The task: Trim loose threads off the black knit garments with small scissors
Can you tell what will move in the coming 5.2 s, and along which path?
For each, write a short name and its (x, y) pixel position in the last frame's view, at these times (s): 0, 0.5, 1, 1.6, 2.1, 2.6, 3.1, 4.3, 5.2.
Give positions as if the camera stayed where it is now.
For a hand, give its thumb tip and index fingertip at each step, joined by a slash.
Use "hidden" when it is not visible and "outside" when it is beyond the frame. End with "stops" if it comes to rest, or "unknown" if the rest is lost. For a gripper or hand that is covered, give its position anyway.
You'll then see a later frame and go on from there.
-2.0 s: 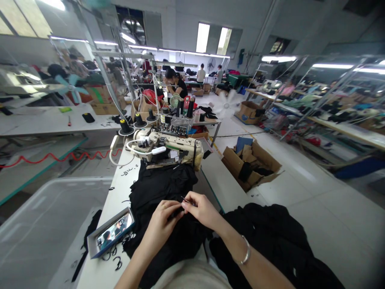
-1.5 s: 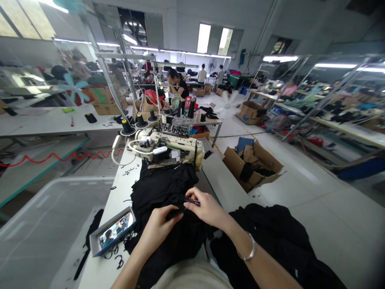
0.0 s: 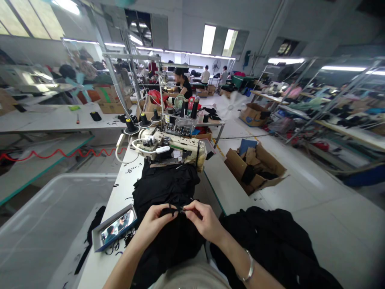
small thread scissors: (196, 213) (194, 216) (196, 216) (330, 240) (199, 192) (190, 211) hidden (189, 206) (185, 211)
black knit garment: (177, 235) (178, 239) (179, 237) (258, 233) hidden hidden hidden hidden hidden
black knit garment: hidden hidden hidden (183, 182) (178, 190) (169, 198) hidden (173, 230) (169, 231)
left hand: (179, 213)/(182, 213) (181, 219)/(182, 223) (190, 213)/(192, 214) (186, 178)/(185, 175) (174, 166)/(174, 169) (149, 180)/(149, 177) unknown
right hand: (186, 212)/(183, 212) (183, 216)/(180, 217) (188, 219)/(190, 216) (304, 225)/(308, 229) (192, 190)/(191, 188) (180, 207)/(176, 204) unknown

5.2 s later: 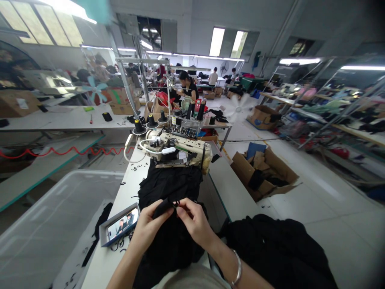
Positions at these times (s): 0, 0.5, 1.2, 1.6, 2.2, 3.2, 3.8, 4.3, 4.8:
small thread scissors: (189, 214) (218, 220) hidden hidden (203, 181) (187, 191) (187, 197) (188, 201) (189, 207)
black knit garment: (173, 233) (186, 230) (271, 245) hidden hidden hidden hidden hidden hidden
black knit garment: hidden hidden hidden (182, 190) (176, 187) (173, 218) (170, 217) (170, 224) (172, 231)
left hand: (173, 210)/(174, 208) (184, 209)/(186, 206) (155, 205)/(159, 204) (144, 207)/(150, 208) (164, 180)/(167, 163) (175, 200)/(178, 199) (166, 196)/(168, 194) (169, 197)/(171, 196) (174, 207)/(175, 209)
right hand: (177, 208)/(174, 213) (208, 214)/(209, 219) (219, 173)/(220, 178) (189, 179)/(191, 178) (189, 173)/(185, 173) (180, 189)/(175, 191) (184, 191)/(176, 186) (176, 199)/(171, 198) (177, 205)/(172, 204)

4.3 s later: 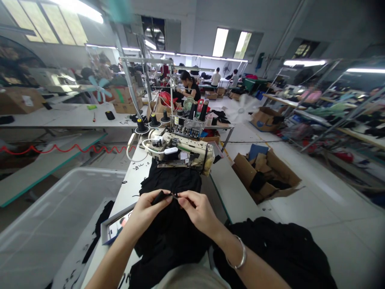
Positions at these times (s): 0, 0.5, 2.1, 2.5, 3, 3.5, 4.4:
small thread scissors: (191, 202) (192, 209) hidden (195, 208) (209, 203) hidden hidden
black knit garment: (173, 225) (174, 232) (250, 241) hidden hidden hidden hidden
black knit garment: hidden hidden (179, 225) (180, 226) (188, 227) (177, 219) (182, 221)
left hand: (172, 197)/(174, 197) (177, 208)/(178, 210) (172, 238)/(181, 234) (170, 235)/(174, 233) (184, 222)/(180, 219) (162, 199)/(166, 194) (170, 202)/(172, 195)

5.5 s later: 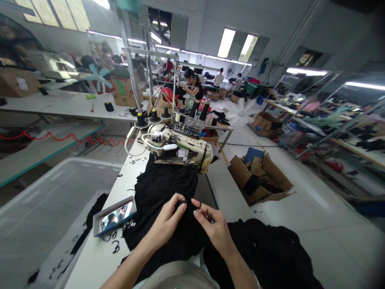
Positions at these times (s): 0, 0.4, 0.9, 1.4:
black knit garment: (186, 229) (185, 234) (182, 234) (183, 238)
left hand: (187, 206)/(187, 208) (184, 216)/(191, 217) (180, 215)/(185, 214) (183, 217)/(188, 217)
right hand: (196, 212)/(191, 202) (195, 207)/(194, 215) (196, 214)/(190, 215) (192, 213)/(188, 219)

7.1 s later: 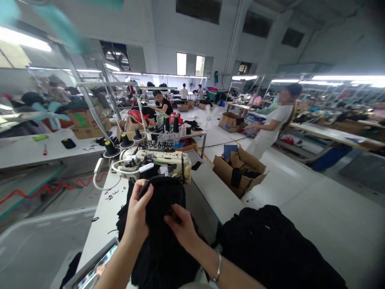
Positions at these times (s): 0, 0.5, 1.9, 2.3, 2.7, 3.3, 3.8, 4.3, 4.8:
small thread scissors: (175, 217) (183, 206) (180, 225) (176, 230) (176, 220) (177, 227) (188, 229) (221, 222) (249, 216)
black knit garment: (161, 215) (164, 216) (160, 245) (159, 245) (161, 252) (161, 260) (171, 256) (206, 247) (235, 240)
left hand: (152, 185)/(147, 186) (158, 212)/(154, 196) (160, 218)/(153, 226) (161, 215)/(165, 218) (163, 225)/(168, 221) (160, 229)/(164, 224) (173, 231)/(177, 231) (177, 201)/(178, 198) (167, 201)/(166, 202)
right hand: (166, 215)/(165, 210) (171, 210)/(169, 206) (168, 228)/(158, 211) (169, 227)/(157, 212) (164, 219)/(158, 215) (166, 229)/(163, 229) (177, 225)/(174, 231) unknown

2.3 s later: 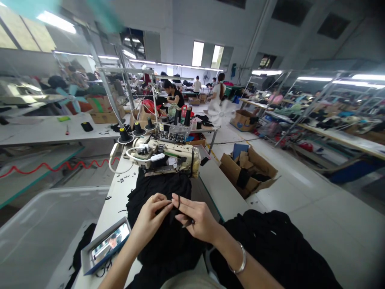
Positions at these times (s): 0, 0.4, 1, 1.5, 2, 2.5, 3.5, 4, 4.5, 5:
small thread scissors: (188, 222) (189, 212) (189, 219) (198, 222) (231, 221) (261, 219) (173, 218) (194, 213) (197, 207) (200, 207)
black knit garment: (170, 233) (172, 240) (171, 247) (181, 245) (214, 242) (243, 240) hidden hidden hidden hidden
black knit garment: hidden hidden hidden hidden hidden (174, 220) (160, 209) (159, 217) (167, 218) (179, 231)
left hand: (174, 205)/(176, 208) (175, 215)/(179, 211) (172, 218)/(175, 214) (184, 222)/(188, 222) (186, 193)/(186, 190) (175, 191)/(174, 192) (144, 206)/(150, 201) (132, 210)/(139, 205) (138, 203)/(153, 198) (181, 217)/(181, 211)
right hand: (180, 217)/(170, 202) (177, 210)/(171, 204) (177, 219)/(174, 218) (188, 217)/(184, 222) unknown

